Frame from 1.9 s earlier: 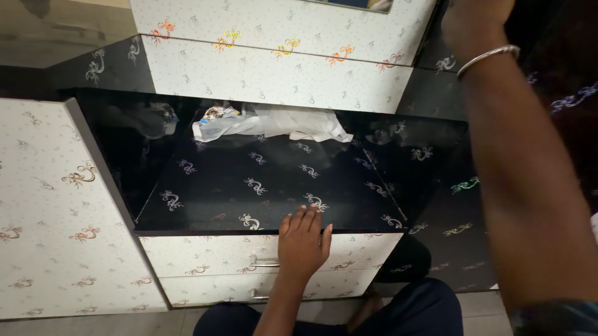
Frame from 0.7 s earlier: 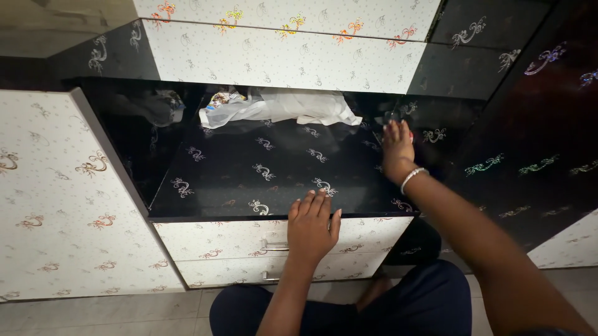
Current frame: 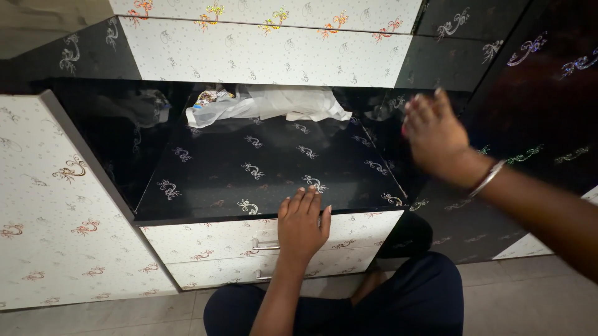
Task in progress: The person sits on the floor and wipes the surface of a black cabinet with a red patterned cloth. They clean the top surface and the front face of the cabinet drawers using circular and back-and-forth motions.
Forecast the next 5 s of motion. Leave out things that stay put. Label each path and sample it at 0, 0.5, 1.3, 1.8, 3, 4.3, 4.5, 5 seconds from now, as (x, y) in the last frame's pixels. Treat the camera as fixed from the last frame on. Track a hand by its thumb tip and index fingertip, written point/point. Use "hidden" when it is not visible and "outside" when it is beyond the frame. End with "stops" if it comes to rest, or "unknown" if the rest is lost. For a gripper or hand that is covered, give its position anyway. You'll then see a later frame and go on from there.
red patterned cloth: (406, 130) (404, 141) (401, 159) (391, 148) (334, 35) (380, 62) (377, 59) (292, 65)
right hand: (415, 144)/(406, 118) (480, 37)/(480, 13) (408, 180)/(403, 150) (395, 181)/(388, 155) (328, 54)/(325, 44) (375, 81)/(383, 61) (366, 79)/(379, 58) (302, 90)/(289, 73)

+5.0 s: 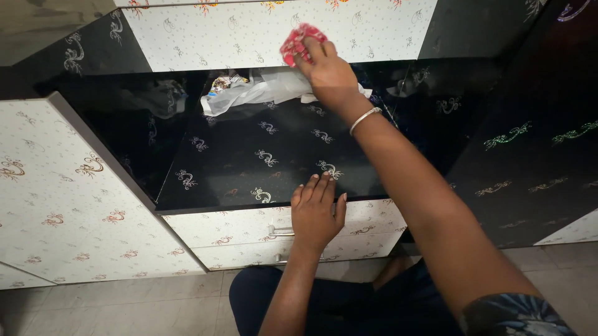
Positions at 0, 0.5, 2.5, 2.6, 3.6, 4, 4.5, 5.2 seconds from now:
red patterned cloth: (302, 45) (368, 4) hidden hidden (404, 22) outside (319, 5) outside
right hand: (314, 71)/(299, 54) (369, 30)/(365, 5) (416, 4)/(417, 2) (414, 10)/(420, 2) (385, 48)/(405, 19) (368, 7)/outside (329, 38)/(316, 20) (387, 13)/outside

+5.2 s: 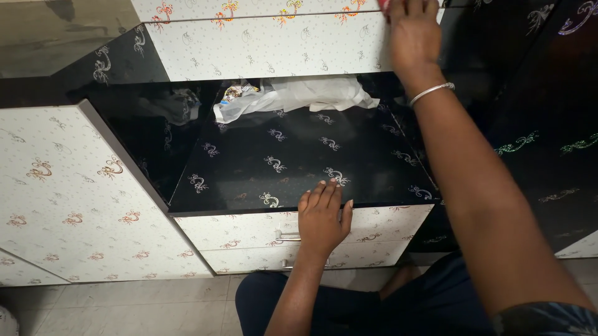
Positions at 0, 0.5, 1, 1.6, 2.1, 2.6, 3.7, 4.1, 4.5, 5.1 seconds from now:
red patterned cloth: (387, 5) (395, 33) (382, 62) (371, 71) (413, 44) (419, 30) (385, 44) (314, 144) (380, 120) (390, 134)
right hand: (400, 26)/(397, 1) (386, 64)/(394, 32) (382, 91)/(380, 63) (372, 96)/(371, 71) (395, 68)/(416, 40) (404, 56)/(418, 27) (380, 71)/(378, 48) (323, 153)/(313, 145) (372, 134)/(367, 130) (389, 153)/(383, 147)

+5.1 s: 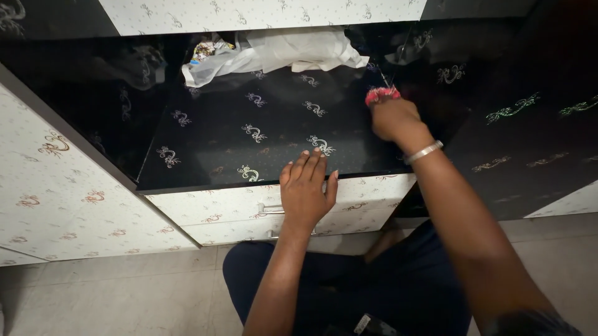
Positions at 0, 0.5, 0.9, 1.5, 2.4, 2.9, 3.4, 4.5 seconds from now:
red patterned cloth: (382, 96) (386, 136) (334, 151) (391, 145) (289, 151) (370, 122) (267, 132) (265, 117)
left hand: (334, 172)/(323, 157) (336, 171)/(325, 157) (331, 173)/(326, 157) (337, 171)/(326, 156) (255, 139)/(243, 126) (234, 126)/(229, 121) (243, 133)/(236, 122) (246, 114)/(234, 105)
right hand: (381, 118)/(375, 111) (388, 144)/(390, 141) (336, 161)/(339, 155) (389, 152)/(391, 144) (277, 169)/(276, 151) (349, 135)/(356, 118) (247, 160)/(247, 133) (242, 254)/(242, 244)

